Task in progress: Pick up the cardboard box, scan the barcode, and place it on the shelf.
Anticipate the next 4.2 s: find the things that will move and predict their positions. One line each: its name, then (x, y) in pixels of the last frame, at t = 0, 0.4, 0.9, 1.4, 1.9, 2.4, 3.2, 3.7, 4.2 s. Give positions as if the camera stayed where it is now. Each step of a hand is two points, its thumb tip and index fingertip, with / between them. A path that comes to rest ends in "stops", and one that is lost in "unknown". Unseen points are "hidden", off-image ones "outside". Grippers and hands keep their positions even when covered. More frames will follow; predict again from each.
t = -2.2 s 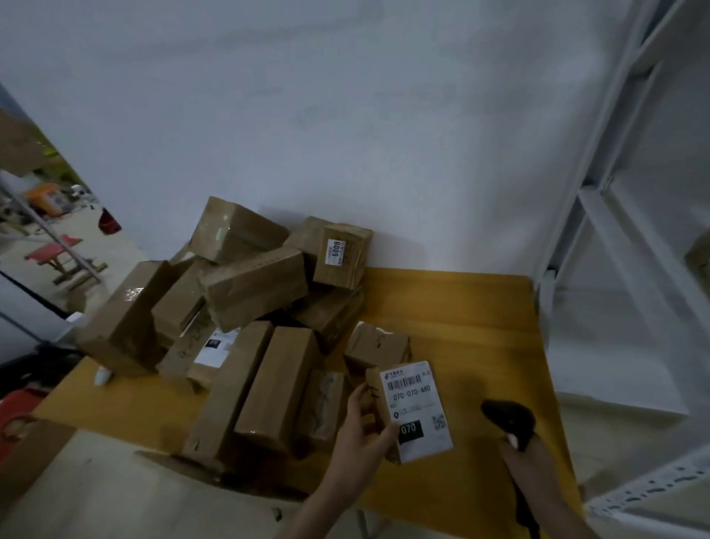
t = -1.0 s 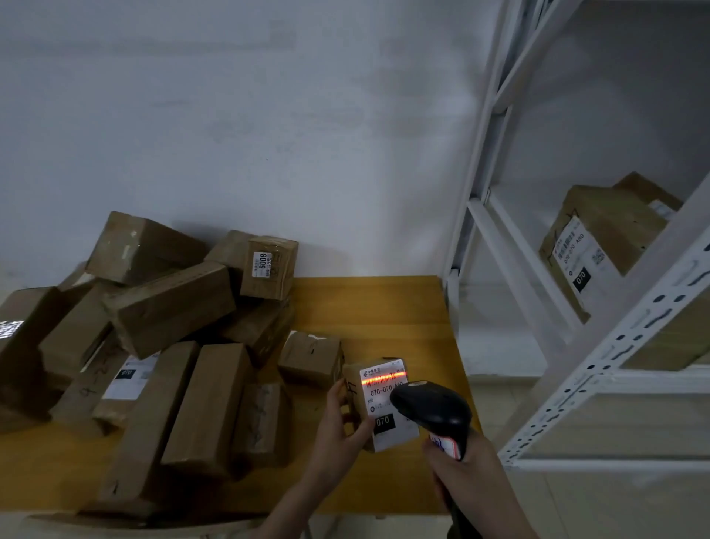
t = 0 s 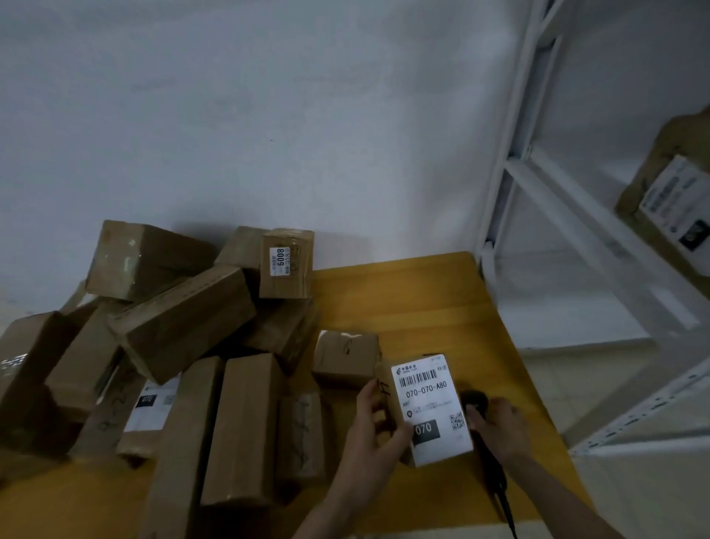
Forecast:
small cardboard box with 070 label: (425, 410) outside hidden hidden outside outside outside hidden hidden
left hand: (409, 420)/(382, 378) outside/(683, 434) unknown
right hand: (466, 410)/(485, 411) outside unknown

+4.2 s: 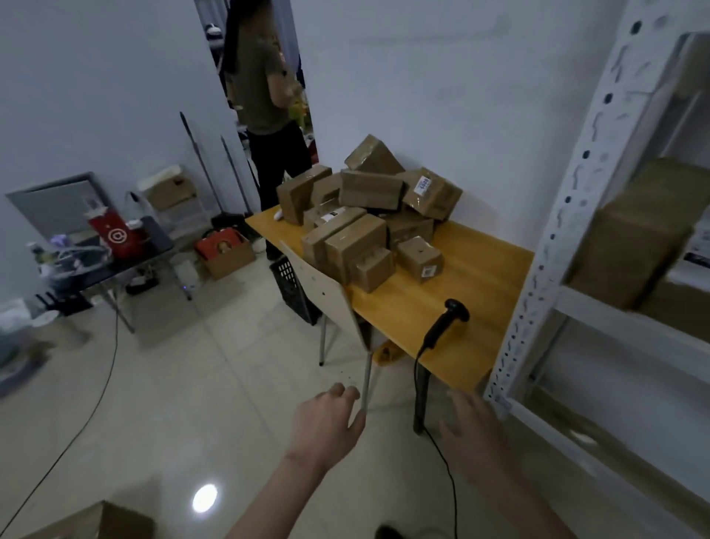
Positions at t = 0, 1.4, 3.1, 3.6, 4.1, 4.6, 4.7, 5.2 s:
black handheld barcode scanner: (446, 321) (446, 321) (446, 321) (446, 321) (443, 323) (467, 288) (466, 269) (421, 213)
cardboard box with blue-marked label and 6009 sticker: (432, 194) (429, 189) (458, 229) (456, 244) (443, 245) stops
left hand: (368, 402)/(361, 388) (388, 190)/(387, 191) (429, 208)/(434, 200) (426, 224)/(429, 207) (418, 230)/(420, 218) (415, 237)/(420, 227) stops
right hand: (440, 408)/(447, 382) (410, 185)/(434, 180) (437, 215)/(472, 243) (474, 257)/(472, 261) (433, 321)/(444, 338) (446, 303)/(466, 299) (444, 288)/(462, 279) (406, 241)/(411, 227)

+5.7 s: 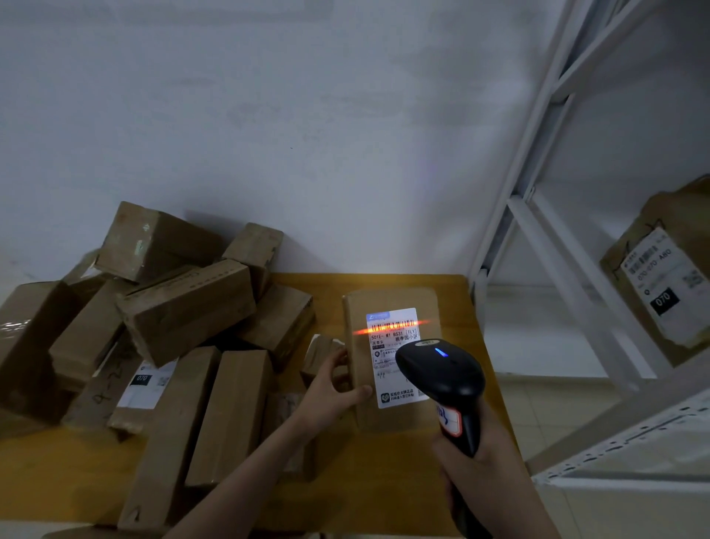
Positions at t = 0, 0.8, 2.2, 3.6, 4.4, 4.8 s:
black handheld barcode scanner: (450, 395) (484, 444) (481, 460) stops
cardboard box with blue-marked label and 6009 sticker: (396, 358) (413, 385) hidden outside outside outside
left hand: (374, 391)/(350, 348) (404, 417)/(365, 377) outside outside outside outside
right hand: (430, 447)/(431, 405) (473, 453)/(479, 457) unknown

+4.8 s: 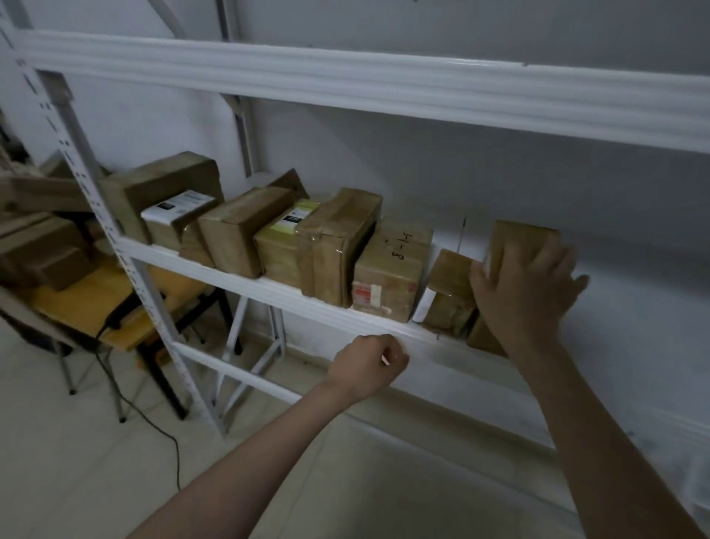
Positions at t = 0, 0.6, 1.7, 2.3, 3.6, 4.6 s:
long taped cardboard box with white label: (57, 194) (57, 194) (57, 194) (57, 194) (58, 190) (36, 224)
left hand: (407, 355)/(400, 361) (7, 517)/(14, 503) outside outside (31, 174)/(44, 174) (15, 206)/(36, 202)
right hand: (479, 264)/(509, 253) (103, 478)/(125, 443) outside outside (63, 175)/(87, 193) (12, 213)/(49, 231)

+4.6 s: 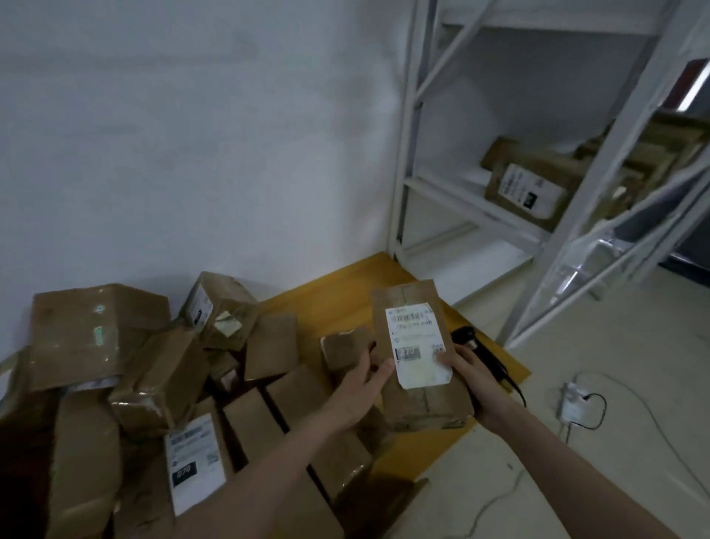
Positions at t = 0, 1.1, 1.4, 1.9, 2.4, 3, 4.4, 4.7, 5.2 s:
black handheld barcode scanner: (477, 349) (473, 346) (493, 316) (502, 309) (503, 318) (444, 362) (446, 370) stops
long taped cardboard box with white label: (419, 355) (435, 348) (432, 331) (438, 321) (440, 326) (407, 342) outside outside outside
left hand: (392, 358)/(381, 337) (441, 358)/(401, 343) (434, 346)/(404, 327) (444, 336)/(409, 316) (439, 344)/(411, 320) (402, 363)/(372, 343) outside outside outside
right hand: (432, 355)/(438, 344) (480, 361)/(478, 360) (494, 336)/(489, 323) (496, 342)/(498, 319) (500, 350)/(498, 331) (435, 364)/(441, 371) outside outside outside

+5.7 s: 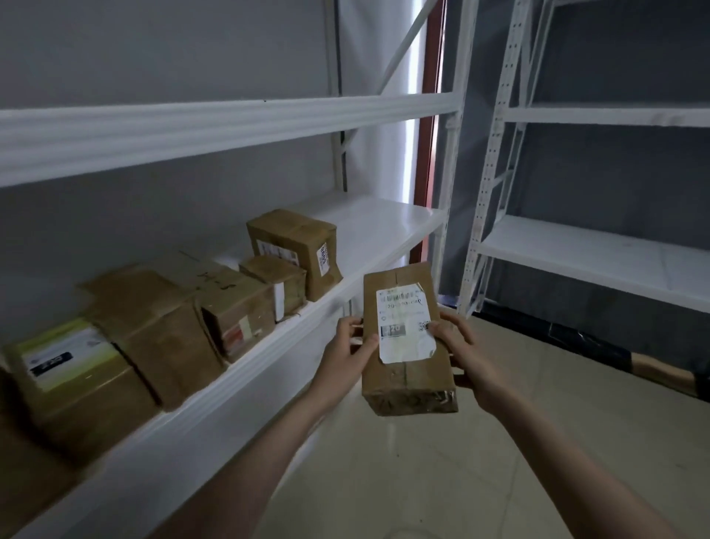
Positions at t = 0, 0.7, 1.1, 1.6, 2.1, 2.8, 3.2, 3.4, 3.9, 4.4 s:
long taped cardboard box with white label: (406, 339) (352, 235) (342, 238) (344, 225) hidden hidden hidden hidden hidden hidden
left hand: (375, 330)/(367, 318) (352, 280)/(341, 276) (354, 287)/(341, 287) (320, 367)/(306, 367) outside unknown
right hand: (427, 321)/(431, 312) (327, 218)/(329, 207) (325, 216)/(322, 213) (357, 230)/(350, 214) outside unknown

